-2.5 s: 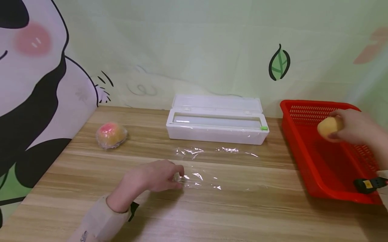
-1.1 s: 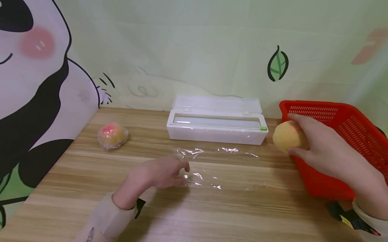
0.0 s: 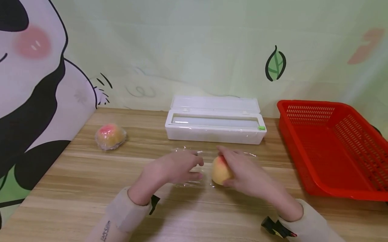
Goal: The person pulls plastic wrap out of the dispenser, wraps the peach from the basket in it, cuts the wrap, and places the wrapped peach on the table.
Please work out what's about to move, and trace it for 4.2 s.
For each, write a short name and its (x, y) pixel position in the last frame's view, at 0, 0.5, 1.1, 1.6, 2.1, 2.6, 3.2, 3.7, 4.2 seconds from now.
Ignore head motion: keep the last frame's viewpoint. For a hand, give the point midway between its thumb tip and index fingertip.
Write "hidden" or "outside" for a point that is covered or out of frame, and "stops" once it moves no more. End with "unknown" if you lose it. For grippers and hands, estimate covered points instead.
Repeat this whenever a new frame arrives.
yellow-pink peach: (223, 170) (217, 172) (217, 173) (217, 173) (216, 171) (220, 167) (218, 163) (218, 158) (216, 154)
clear plastic wrap sheet: (209, 165) (209, 165) (209, 165) (222, 155) (220, 151) (220, 145) stops
left hand: (199, 168) (202, 168) (209, 173) (213, 176) (214, 175) (220, 172) (215, 161) (215, 157) (213, 152)
right hand: (215, 162) (210, 165) (223, 171) (233, 182) (231, 176) (229, 168) (232, 165) (226, 163) (218, 166)

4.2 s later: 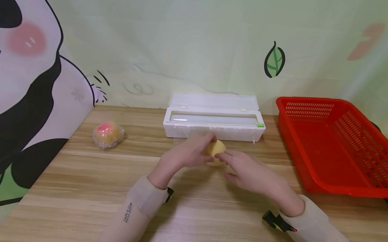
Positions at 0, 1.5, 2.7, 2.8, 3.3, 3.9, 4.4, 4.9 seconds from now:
yellow-pink peach: (215, 152) (215, 145) (214, 137) (214, 137) (215, 134) (216, 130) (217, 128) (215, 126)
clear plastic wrap sheet: (218, 139) (216, 135) (209, 139) (209, 139) (213, 131) (215, 129) (215, 127) (213, 125)
left hand: (212, 149) (211, 138) (209, 126) (208, 125) (213, 133) (210, 131) (211, 130) (208, 126)
right hand: (216, 163) (216, 152) (214, 139) (214, 137) (215, 132) (214, 129) (217, 126) (211, 132)

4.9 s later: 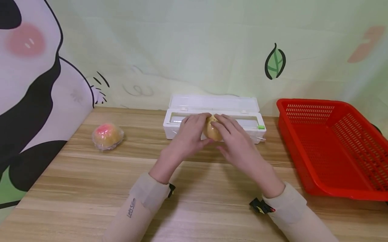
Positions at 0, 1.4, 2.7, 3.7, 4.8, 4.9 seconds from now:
yellow-pink peach: (216, 128) (215, 125) (216, 116) (216, 110) (217, 106) (217, 106)
clear plastic wrap sheet: (214, 128) (208, 124) (204, 120) (204, 113) stops
left hand: (209, 128) (204, 116) (175, 123) stops
right hand: (211, 134) (212, 126) (214, 117) (213, 111) (215, 108) (215, 108)

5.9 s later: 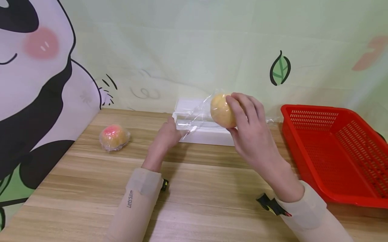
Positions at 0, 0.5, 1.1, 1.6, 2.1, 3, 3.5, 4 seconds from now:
yellow-pink peach: (225, 111) (227, 119) (224, 139) (222, 151) (219, 156) (219, 151) (220, 146) (220, 144)
clear plastic wrap sheet: (210, 115) (211, 123) (209, 141) (208, 147) (207, 147) (216, 143) (219, 140) (223, 140)
left hand: (180, 126) (179, 126) (176, 126) (174, 124) (174, 120) (215, 149) (216, 145) (215, 143)
right hand: (224, 114) (224, 123) (221, 139) (218, 151) (215, 154) (216, 147) (217, 140) (220, 136)

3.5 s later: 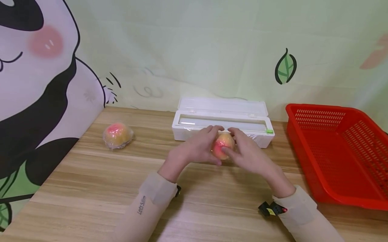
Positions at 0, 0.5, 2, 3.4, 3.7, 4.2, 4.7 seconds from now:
yellow-pink peach: (223, 145) (223, 143) (222, 131) (223, 123) (223, 123) (223, 118) (224, 115)
clear plastic wrap sheet: (222, 139) (226, 139) (214, 133) (212, 126) (212, 126) (212, 120) (213, 118)
left hand: (219, 144) (218, 142) (202, 112) (187, 125) (184, 125) stops
right hand: (220, 139) (223, 135) (220, 134) (221, 123) (221, 122) (222, 117) (223, 113)

